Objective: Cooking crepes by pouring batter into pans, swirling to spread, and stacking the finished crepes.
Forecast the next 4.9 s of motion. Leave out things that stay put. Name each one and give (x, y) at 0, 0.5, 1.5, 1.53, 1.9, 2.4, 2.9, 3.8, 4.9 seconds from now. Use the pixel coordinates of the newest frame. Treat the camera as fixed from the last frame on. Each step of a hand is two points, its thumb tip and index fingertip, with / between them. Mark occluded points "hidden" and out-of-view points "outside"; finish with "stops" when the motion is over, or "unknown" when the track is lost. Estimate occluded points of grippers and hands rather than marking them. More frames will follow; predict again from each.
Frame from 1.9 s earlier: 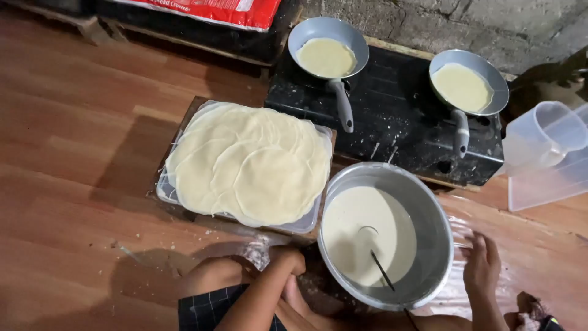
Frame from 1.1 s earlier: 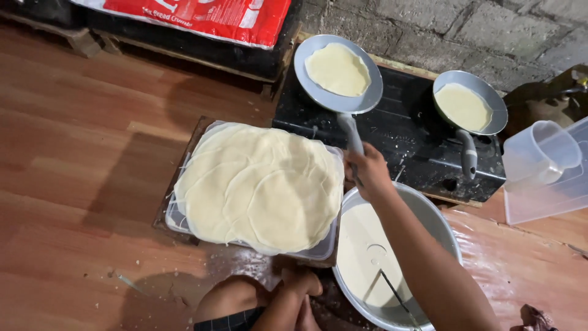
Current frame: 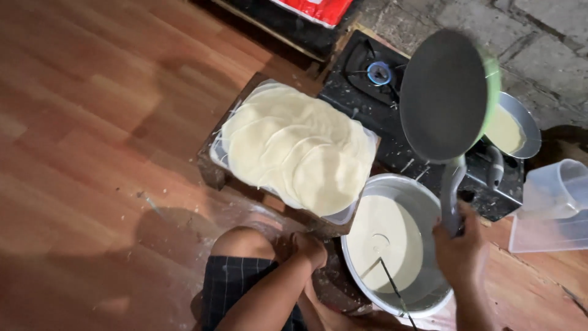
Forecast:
grey frying pan with green outside: (448, 97) (398, 60) (401, 65) stops
grey frying pan with white-banded handle: (513, 127) (513, 127) (517, 127) (515, 126) (437, 142) (392, 138) (567, 109) (525, 123) (525, 123)
thin round crepe: (504, 131) (504, 131) (508, 131) (506, 130) (411, 145) (354, 151) (326, 176) (325, 174) (342, 182)
left hand: (316, 260)/(308, 252) (303, 248)/(301, 248) (347, 247)/(350, 255) (342, 248)/(342, 258) (306, 264)/(302, 261) (316, 259)/(307, 252) (310, 260)/(303, 250) (354, 141)/(352, 136) (351, 146)/(358, 142)
right hand: (441, 229)/(451, 208) (400, 115)/(397, 114) (488, 183)/(489, 184) (488, 187)/(488, 186) (467, 246)/(459, 234) (410, 259)/(420, 237) (521, 189)/(523, 184) (390, 181)/(390, 168) (394, 181)/(395, 173)

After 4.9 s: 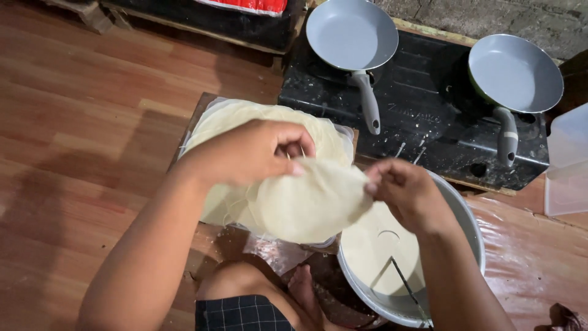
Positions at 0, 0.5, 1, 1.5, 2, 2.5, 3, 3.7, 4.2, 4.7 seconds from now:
grey frying pan with green outside: (352, 36) (352, 36) (362, 104) (417, 128) (381, 199) (425, 275) (429, 271) (437, 277) (415, 79) (372, 46)
thin round crepe: (312, 200) (299, 179) stops
metal ladle with long black handle: (405, 281) (405, 281) (420, 297) (468, 283) (457, 291) (495, 297) (511, 320) (513, 277) (478, 224) (408, 284)
left hand: (296, 172)/(306, 161) (305, 130)/(305, 122) (367, 91)/(366, 96) (381, 208)/(375, 206) (336, 296)/(319, 273) outside/(347, 316) (371, 306)/(358, 294) outside/(347, 322) (358, 173)/(349, 150) (371, 106)/(368, 107)
right hand: (368, 188)/(367, 178) (458, 258)/(455, 250) outside/(438, 323) (503, 327)/(498, 317) (517, 326)/(503, 320) outside outside outside outside/(463, 330) outside

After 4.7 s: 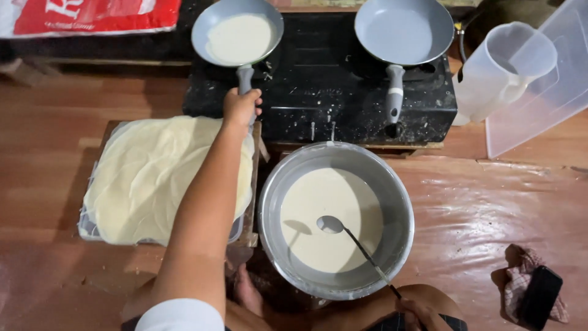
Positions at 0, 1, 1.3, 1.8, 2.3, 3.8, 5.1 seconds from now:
grey frying pan with green outside: (238, 33) (228, 55) stops
grey frying pan with white-banded handle: (404, 30) (397, 98) (306, 143) (314, 249) (370, 224) (366, 15) (372, 30)
metal ladle with long black handle: (367, 257) (395, 259) (378, 262) (361, 288) (421, 308) (400, 265) (369, 227)
left hand: (256, 93)/(256, 95) (347, 174)/(341, 150) (263, 263)/(253, 239) outside/(256, 317) (278, 308)/(284, 283) (319, 140)/(313, 119) (236, 330)/(261, 306)
right hand: (408, 316)/(403, 307) (415, 292)/(413, 283) (419, 280)/(409, 276) outside/(417, 327) outside outside (400, 257)/(396, 249)

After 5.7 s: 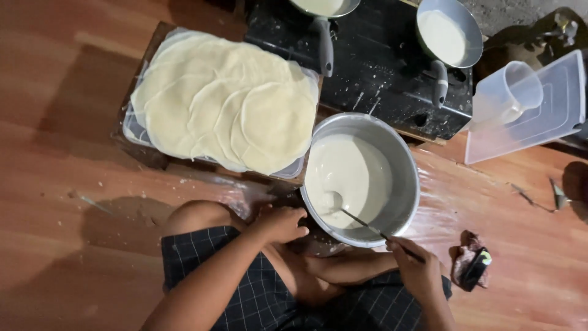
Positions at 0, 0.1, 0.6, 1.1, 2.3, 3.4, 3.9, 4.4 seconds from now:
metal ladle with long black handle: (367, 226) (377, 228) (388, 184) (360, 205) (369, 208) (404, 215) (381, 187) (359, 240)
left hand: (306, 229)/(305, 217) (304, 232)/(304, 218) (299, 230)/(298, 217) (298, 228)/(295, 215) (297, 225)/(290, 214) (296, 227)/(291, 214) (297, 227)/(293, 216) (349, 257)/(365, 244)
right hand: (388, 244)/(390, 237) (397, 252)/(398, 243) (401, 202)/(402, 196) (384, 221)/(379, 215) (393, 227)/(388, 220) (427, 242)/(425, 233) (393, 207)/(389, 200) (365, 265)/(367, 254)

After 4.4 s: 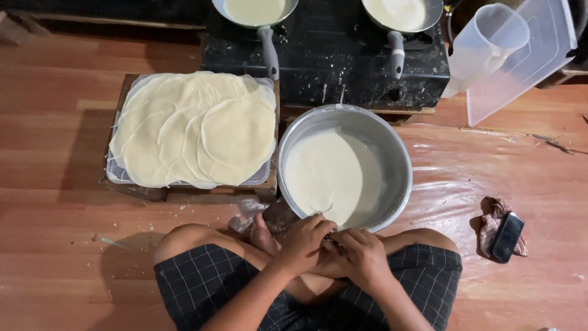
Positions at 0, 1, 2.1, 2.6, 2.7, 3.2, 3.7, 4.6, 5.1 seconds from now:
metal ladle with long black handle: (326, 223) (345, 198) (332, 193) (331, 195) (331, 202) (355, 182) (361, 199) (348, 183) (375, 189)
left hand: (322, 242)/(334, 226) (349, 215)/(354, 208) (323, 243)/(319, 242) (317, 261)/(313, 254) (317, 261)/(311, 254) (318, 259)/(310, 254) (319, 257)/(312, 250) (316, 255)/(314, 247) (320, 258)/(316, 251)
right hand: (334, 247)/(333, 236) (361, 233)/(362, 210) (345, 222)/(342, 213) (350, 228)/(343, 218) (349, 234)/(344, 224) (369, 205)/(365, 196) (375, 218)/(372, 209) (360, 212)/(356, 201) (384, 227)/(382, 212)

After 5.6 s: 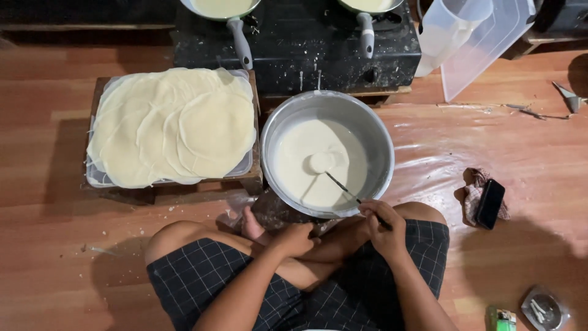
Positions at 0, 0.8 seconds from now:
left hand: (313, 242)/(312, 230) (348, 246)/(346, 216)

